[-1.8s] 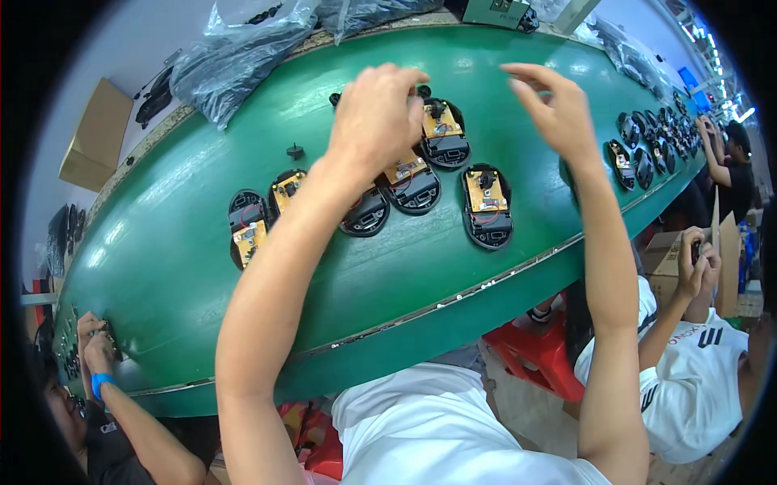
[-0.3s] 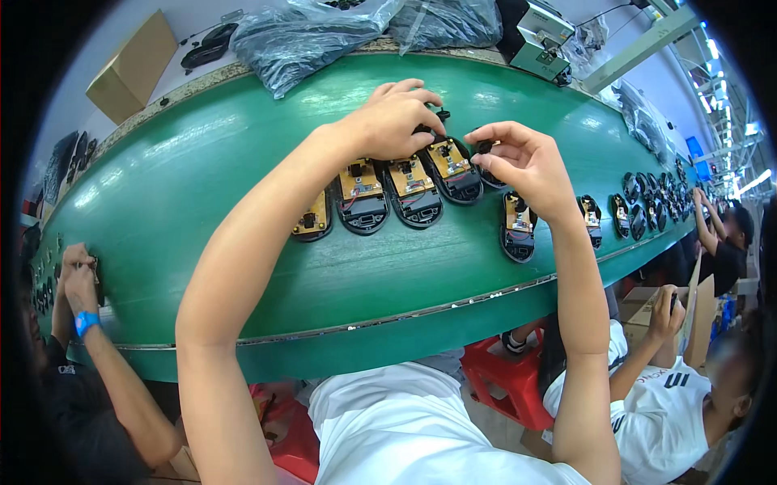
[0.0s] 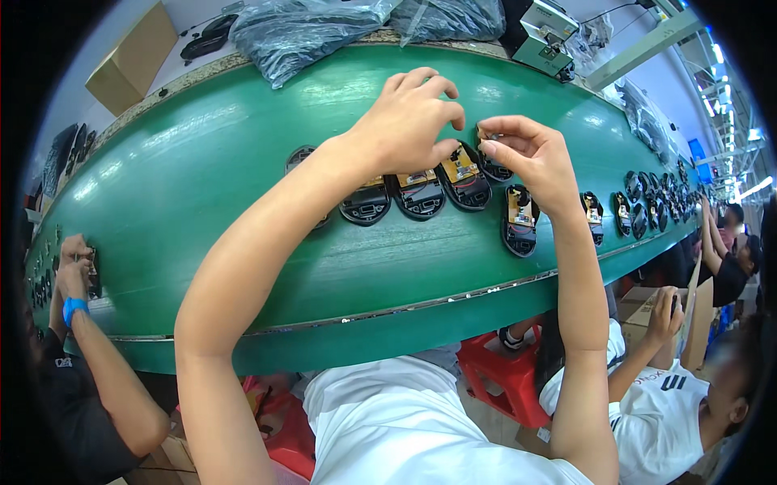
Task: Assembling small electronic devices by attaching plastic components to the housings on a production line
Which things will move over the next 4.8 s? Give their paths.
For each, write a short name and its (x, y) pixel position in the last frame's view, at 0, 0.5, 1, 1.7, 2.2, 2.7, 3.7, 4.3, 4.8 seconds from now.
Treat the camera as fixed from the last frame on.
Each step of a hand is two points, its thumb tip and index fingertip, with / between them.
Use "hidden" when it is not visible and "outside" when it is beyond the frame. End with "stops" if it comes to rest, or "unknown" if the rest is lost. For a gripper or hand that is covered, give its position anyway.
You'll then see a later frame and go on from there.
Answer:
black scroll wheel: (486, 136) (478, 148) (464, 154) (470, 159) (475, 159) (476, 158) (484, 158) (490, 154) (493, 158)
left hand: (445, 144)/(454, 123) (451, 167)/(449, 148) (450, 159)/(443, 148) (457, 168)/(453, 162) (458, 162)/(450, 151) (463, 165)/(455, 155) (469, 166)/(465, 159) (478, 161)/(472, 156) (438, 142)/(441, 130)
right hand: (485, 149)/(481, 133) (483, 156)/(480, 136) (468, 163)/(465, 146) (474, 163)/(472, 149) (475, 166)/(475, 150) (480, 161)/(477, 148) (488, 162)/(490, 153) (495, 157)/(489, 153) (477, 120)/(484, 100)

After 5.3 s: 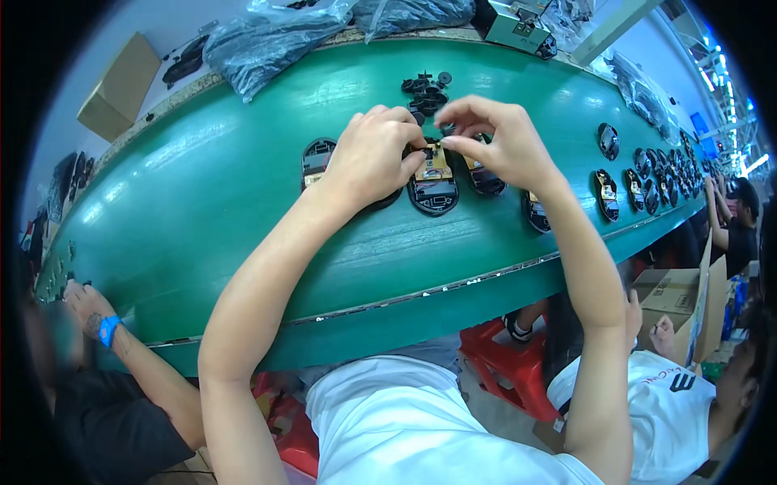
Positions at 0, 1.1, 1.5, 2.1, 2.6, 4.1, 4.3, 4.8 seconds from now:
black scroll wheel: (444, 131) (439, 151) (445, 149) (443, 151) (457, 154) (457, 154) (457, 154) hidden
black scroll wheel: hidden hidden hidden hidden (471, 108) hidden (525, 93) (436, 138)
pile of black scroll wheels: (426, 93) (426, 93) (426, 93) (426, 93) (426, 93) hidden (372, 81) (331, 112)
left hand: (418, 159)/(417, 145) (423, 156)/(420, 150) (427, 154)/(421, 145) (437, 158)/(433, 150) (428, 127)/(434, 105) (382, 98)/(388, 84) (377, 99)/(373, 86) (348, 110)/(356, 92)
right hand: (446, 144)/(440, 119) (443, 160)/(443, 145) (445, 157)/(443, 141) (452, 156)/(449, 149) (486, 122)/(486, 103) (491, 103)/(495, 98) (517, 96)/(520, 92) (437, 150)/(435, 131)

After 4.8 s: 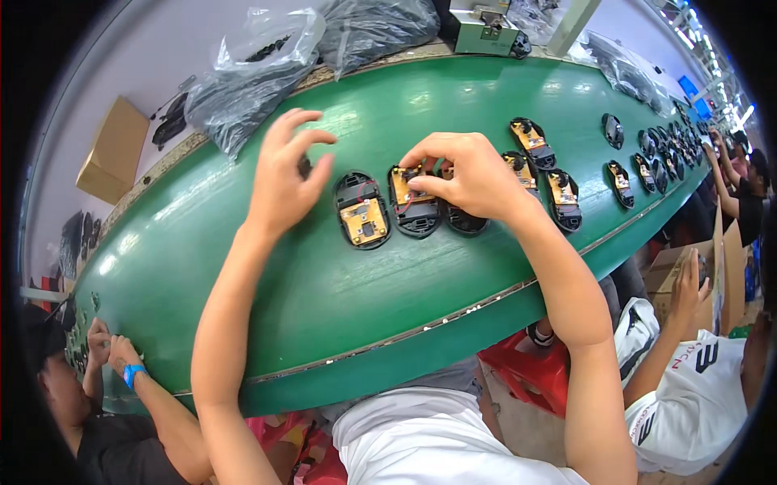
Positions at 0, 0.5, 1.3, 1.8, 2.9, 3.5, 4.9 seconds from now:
black mouse base with circuit board: (362, 211) (362, 211) (362, 211) (362, 211) (362, 211) (362, 211) (380, 257)
black scroll wheel: (410, 171) (415, 168) (421, 165) (422, 166) (438, 162) (468, 155) (468, 155)
left hand: (323, 158)/(327, 139) (402, 177)/(398, 162) (412, 174)/(406, 164) (417, 174)/(412, 168) (429, 164)/(419, 153) (435, 158)/(432, 132) (344, 279)/(372, 251)
right hand: (413, 183)/(408, 164) (421, 176)/(421, 161) (428, 171)/(426, 157) (435, 166)/(432, 155) (444, 160)/(446, 149) (462, 157)/(455, 139) (421, 270)/(398, 253)

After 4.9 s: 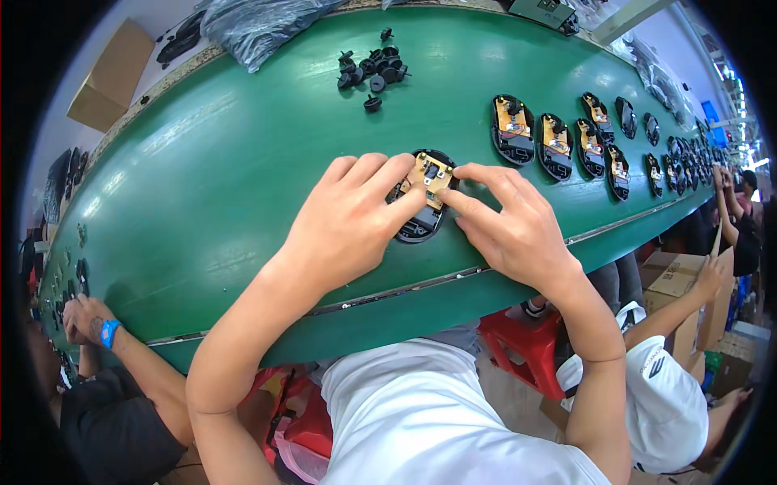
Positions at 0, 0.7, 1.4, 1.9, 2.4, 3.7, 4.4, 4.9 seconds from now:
black mouse base with circuit board: (421, 196) (428, 193) (431, 193) (442, 194) (453, 194) (438, 196) (418, 182) (439, 181)
left hand: (378, 215)/(417, 187) (381, 239)/(419, 199) (378, 220)/(423, 189) (385, 211)/(433, 186) (402, 184)/(449, 163) (398, 203)/(430, 191) (401, 214)/(430, 186) (417, 209)/(438, 185)
right hand: (466, 216)/(449, 193) (445, 222)/(448, 191) (451, 218)/(448, 191) (460, 205)/(455, 190) (481, 196)/(471, 178) (451, 214)/(454, 206) (428, 223)/(433, 216) (444, 196)/(450, 194)

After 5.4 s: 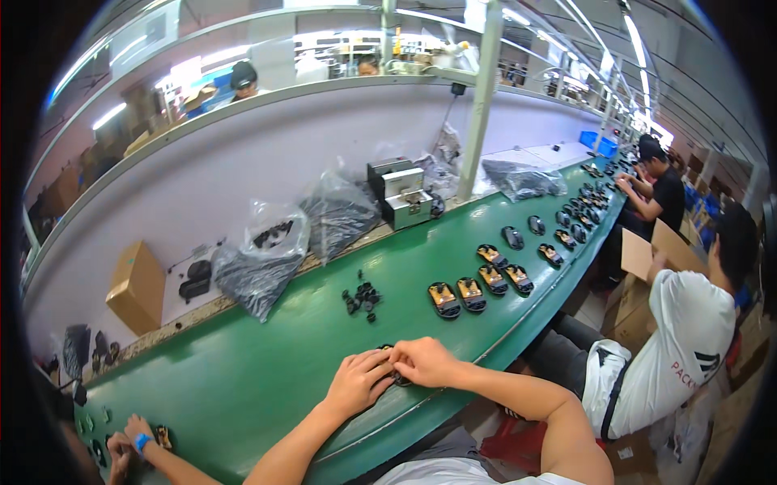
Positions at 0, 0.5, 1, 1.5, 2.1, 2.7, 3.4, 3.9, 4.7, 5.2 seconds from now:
black mouse base with circuit board: (393, 366) (411, 356) (395, 363) (385, 358) (411, 357) stops
black mouse base with circuit board: (443, 301) (443, 301) (443, 301) (443, 301) (443, 301) (459, 286) (452, 295) stops
left hand: (391, 382)/(393, 364) (386, 374)/(401, 359) (382, 376)/(398, 362) (383, 374)/(402, 356) (389, 373)/(413, 352) (391, 321)/(417, 304) (422, 310)/(448, 290) (431, 309)/(447, 293) (438, 292)/(448, 279) (467, 280)/(485, 274)
right hand: (395, 364)/(394, 359) (405, 353)/(404, 350) (408, 361)/(406, 356) (410, 358)/(411, 351) (424, 360)/(422, 352) (468, 289)/(464, 276) (459, 296)/(460, 292) (453, 294)/(458, 291) (479, 280)/(474, 273) (494, 280)/(492, 275)

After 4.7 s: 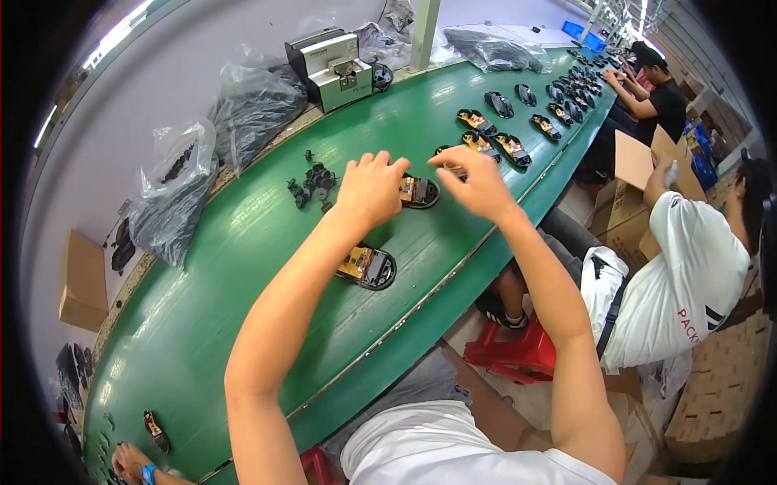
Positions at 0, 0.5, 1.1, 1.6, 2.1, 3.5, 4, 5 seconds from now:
left hand: (387, 190)/(401, 171) (428, 170)/(453, 162) (427, 176)/(454, 161) (430, 173)/(457, 164) (437, 173)/(458, 165) (465, 160)/(479, 145) (465, 151)/(478, 146) (468, 128)/(486, 120)
right hand: (443, 171)/(435, 161) (465, 170)/(461, 162) (465, 170)/(459, 163) (470, 163)/(465, 160) (479, 173)/(467, 158) (501, 156)/(493, 146) (488, 148)/(489, 147) (505, 120)/(494, 115)

